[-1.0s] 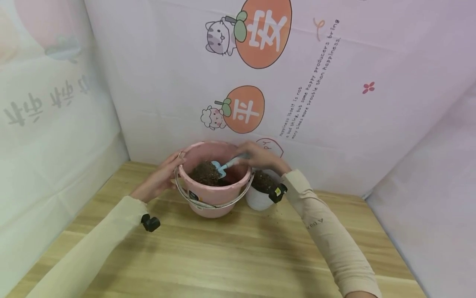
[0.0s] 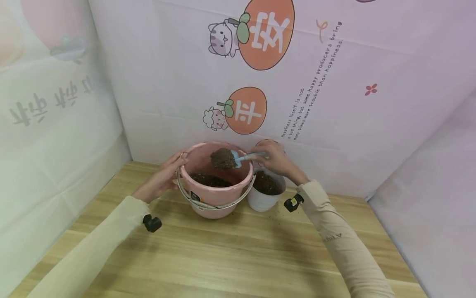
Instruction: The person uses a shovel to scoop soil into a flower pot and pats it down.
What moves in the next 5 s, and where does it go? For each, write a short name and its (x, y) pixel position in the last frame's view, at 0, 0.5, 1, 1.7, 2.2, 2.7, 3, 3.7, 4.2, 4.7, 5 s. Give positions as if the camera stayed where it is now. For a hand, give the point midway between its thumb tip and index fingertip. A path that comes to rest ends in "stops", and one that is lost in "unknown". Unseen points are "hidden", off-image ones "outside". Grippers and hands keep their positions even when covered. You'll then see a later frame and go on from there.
small light blue garden shovel: (239, 159) (250, 153) (266, 152) (283, 160) (286, 166) (285, 168) (285, 169) (285, 165) (285, 180) (280, 180) (279, 178)
right hand: (254, 158) (266, 153) (282, 152) (300, 160) (303, 166) (302, 167) (302, 165) (304, 165) (298, 180) (295, 180) (292, 180)

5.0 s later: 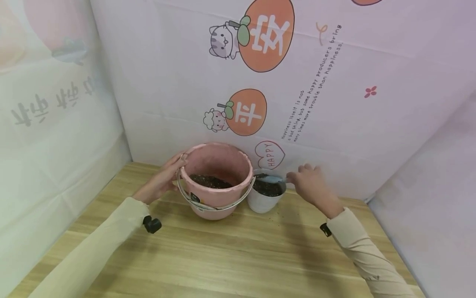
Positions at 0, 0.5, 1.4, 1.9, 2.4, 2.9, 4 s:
small light blue garden shovel: (279, 180) (277, 181) (281, 182) (280, 182) (277, 180) (282, 172) (253, 150)
right hand: (292, 182) (290, 181) (298, 178) (295, 178) (294, 178) (300, 169) (275, 143)

